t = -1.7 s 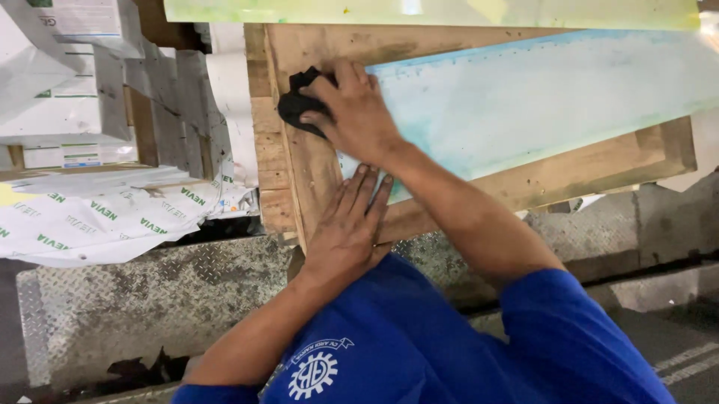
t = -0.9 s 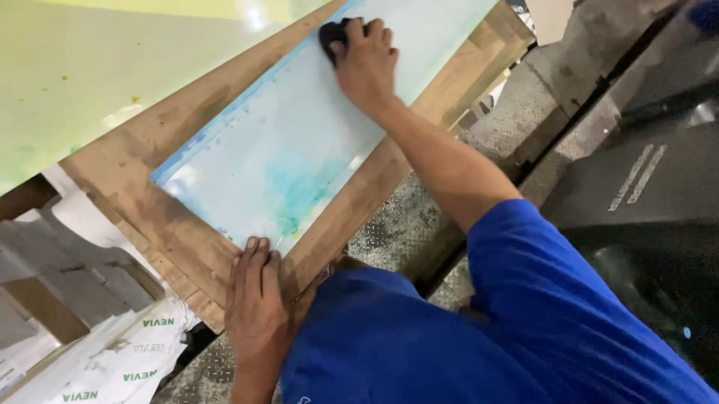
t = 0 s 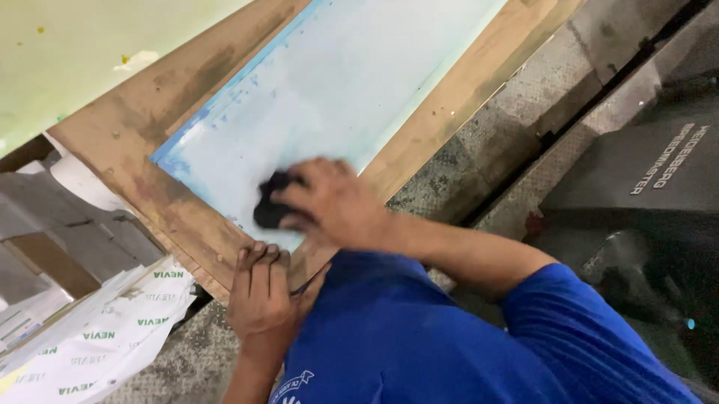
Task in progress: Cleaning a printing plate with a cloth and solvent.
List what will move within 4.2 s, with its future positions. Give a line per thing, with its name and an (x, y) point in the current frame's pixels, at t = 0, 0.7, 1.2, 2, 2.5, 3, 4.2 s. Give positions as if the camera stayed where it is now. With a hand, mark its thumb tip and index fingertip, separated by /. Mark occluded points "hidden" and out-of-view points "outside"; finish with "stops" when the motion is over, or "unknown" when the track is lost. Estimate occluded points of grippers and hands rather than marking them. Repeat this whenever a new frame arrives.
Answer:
black cloth: (276, 203) (387, 85) (359, 97) (346, 9) outside (203, 116) (378, 64)
left hand: (322, 265)/(281, 252) (318, 262)/(280, 249) (317, 262)/(280, 250) (313, 269)/(280, 253) (310, 271)/(276, 258) (297, 275)/(264, 263) (300, 277)/(271, 270)
right hand: (293, 211)/(287, 181) (374, 106)/(380, 82) (358, 121)/(363, 91) (343, 18)/outside outside (216, 143)/(200, 113) (380, 88)/(382, 58)

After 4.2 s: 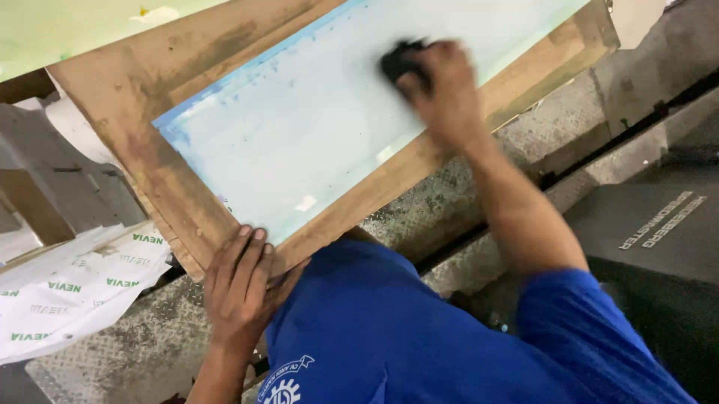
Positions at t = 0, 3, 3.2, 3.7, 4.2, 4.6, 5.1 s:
black cloth: (406, 65) hidden (389, 81) (514, 43) (509, 6) (391, 107) (301, 122)
left hand: (296, 260)/(269, 247) (345, 231)/(349, 203) (343, 231)/(347, 202) (335, 241)/(350, 208) (331, 236)/(344, 208) (313, 252)/(332, 214) (333, 256)/(339, 215)

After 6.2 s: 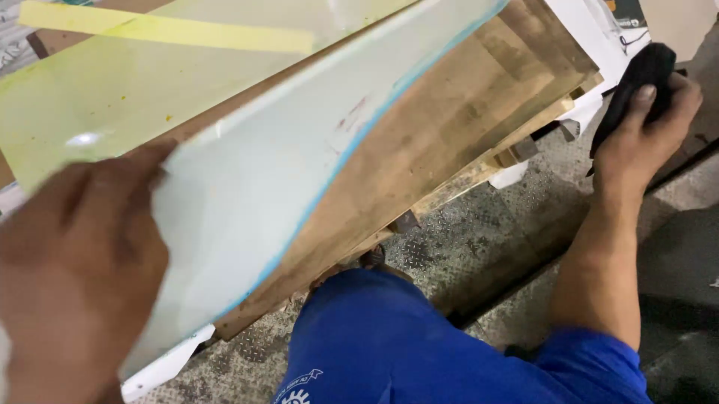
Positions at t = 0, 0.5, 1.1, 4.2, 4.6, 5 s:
black cloth: (636, 92) (616, 147) (355, 136) hidden hidden (552, 56)
translucent white sheet with blue-stained edge: (253, 180) (264, 178) (286, 176) stops
left hand: (143, 182)/(165, 152) (223, 134)/(227, 124) (295, 194)/(290, 156) (299, 199)/(284, 156) stops
right hand: (647, 98)/(659, 86) (629, 151)/(637, 144) (364, 140)/(375, 114) unknown

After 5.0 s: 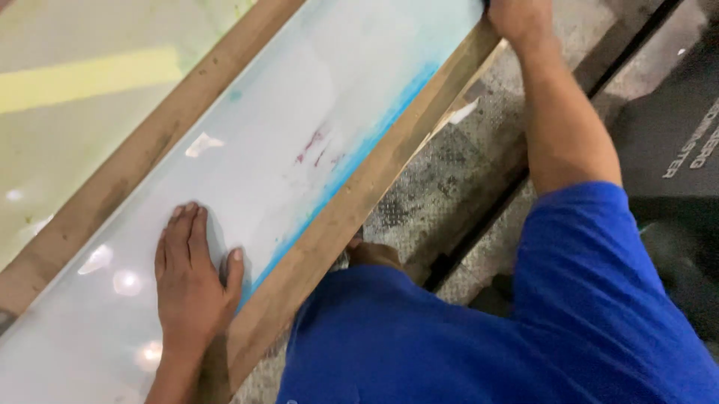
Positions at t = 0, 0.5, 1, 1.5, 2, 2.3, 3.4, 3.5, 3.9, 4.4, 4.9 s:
black cloth: (486, 4) (417, 49) (347, 118) (250, 234) (225, 180) (348, 34) (301, 136) (259, 217) (292, 142) (280, 153) (201, 155)
left hand: (239, 258)/(202, 215) (235, 262)/(196, 221) (236, 265)/(198, 226) (231, 265)/(190, 224) (230, 265)/(186, 226) (229, 258)/(182, 223) (222, 257)/(177, 221) (223, 258)/(178, 222) (220, 260)/(172, 225) (218, 264)/(171, 229) (218, 267)/(175, 228)
right hand: (486, 4)/(490, 2) (419, 70)/(428, 44) (352, 135)/(355, 109) (264, 244)/(255, 220) (240, 200)/(222, 169) (352, 53)/(353, 23) (315, 149)/(308, 122) (269, 249)/(258, 199) (302, 153)/(299, 128) (290, 164)/(286, 140) (217, 161)/(199, 140)

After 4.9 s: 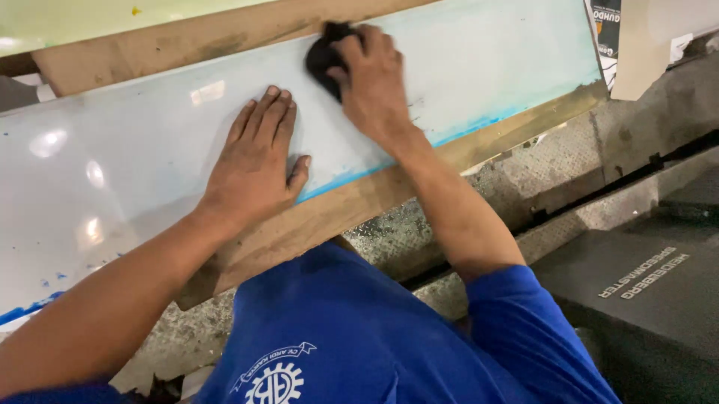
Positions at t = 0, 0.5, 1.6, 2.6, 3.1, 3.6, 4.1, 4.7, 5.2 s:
black cloth: (329, 58) (288, 79) (480, 94) (461, 109) (553, 60) (588, 50) (538, 29) (519, 59) (525, 66)
left hand: (304, 160)/(289, 103) (305, 162)/(285, 106) (298, 149)/(284, 100) (294, 153)/(278, 100) (299, 151)/(283, 101) (308, 143)/(295, 91) (309, 141)/(295, 88) (361, 148)/(384, 126) (429, 112)/(442, 105)
right hand: (336, 72)/(338, 44) (298, 93)/(297, 64) (466, 109)/(481, 92) (444, 129)/(453, 110) (545, 74)/(562, 60) (576, 42)/(593, 41) (527, 37)/(555, 25) (510, 70)/(539, 55) (513, 78)/(542, 60)

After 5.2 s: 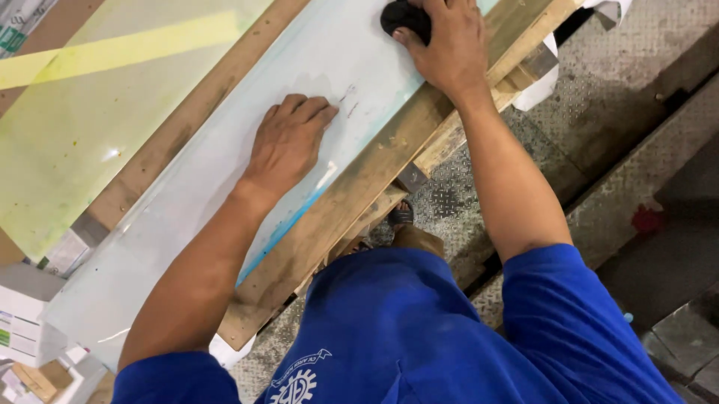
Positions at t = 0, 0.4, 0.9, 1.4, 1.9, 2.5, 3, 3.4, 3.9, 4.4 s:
black cloth: (404, 19) (406, 21) (413, 16) (415, 14) (412, 18) (408, 21) (330, 145) (343, 139) (366, 105) (386, 76)
left hand: (322, 129)/(333, 113) (333, 120)/(341, 108) (336, 122)/(346, 105) (340, 113)/(350, 93) (341, 125)/(350, 106) (342, 149)/(349, 131) (319, 172)/(311, 139) (304, 175)/(292, 148) (307, 171)/(293, 145) (350, 168)/(347, 146)
right hand: (402, 37)/(417, 2) (398, 40)/(417, 6) (403, 42)/(424, 8) (405, 40)/(422, 8) (402, 44)/(421, 9) (400, 48)/(417, 16) (336, 170)/(335, 143) (350, 151)/(352, 124) (365, 122)/(369, 94) (377, 92)/(393, 68)

